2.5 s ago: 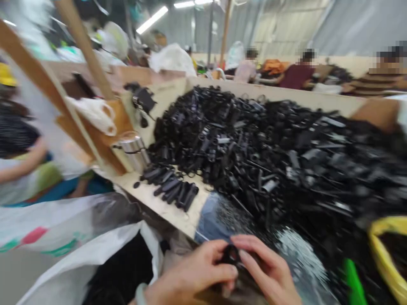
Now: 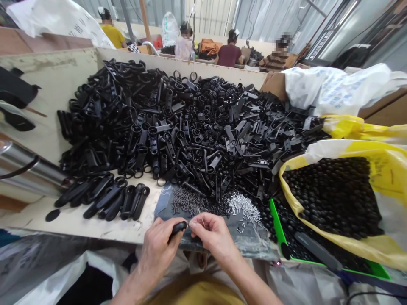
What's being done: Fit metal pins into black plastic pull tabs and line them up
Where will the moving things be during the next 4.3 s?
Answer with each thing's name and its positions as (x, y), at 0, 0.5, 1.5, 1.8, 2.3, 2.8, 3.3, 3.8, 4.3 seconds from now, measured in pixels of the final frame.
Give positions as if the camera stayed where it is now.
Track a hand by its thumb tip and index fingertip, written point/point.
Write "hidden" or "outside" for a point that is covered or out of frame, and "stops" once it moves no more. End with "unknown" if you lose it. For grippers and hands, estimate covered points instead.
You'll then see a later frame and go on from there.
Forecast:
black plastic pull tab: (177, 230) (179, 234) (176, 229) (172, 226) (174, 231) (175, 235) (177, 238) (180, 235) (186, 240)
small metal pin: hidden hidden (221, 209) (219, 212) (191, 228) (193, 234) (193, 236) (196, 231) (199, 230)
left hand: (181, 226)/(187, 225) (181, 231)/(185, 231) (192, 224)/(188, 229) (187, 220)/(184, 229) (191, 226)/(188, 235) (191, 230)/(188, 239) (197, 232)/(189, 242) (196, 230)/(187, 238) (198, 238)/(194, 237)
right hand: (187, 221)/(190, 230) (194, 229)/(189, 236) (224, 213)/(222, 222) (224, 218)/(220, 223) (194, 226)/(191, 230) (194, 233)/(192, 235) (199, 235)/(191, 239) (199, 233)/(195, 235) (204, 231)/(200, 230)

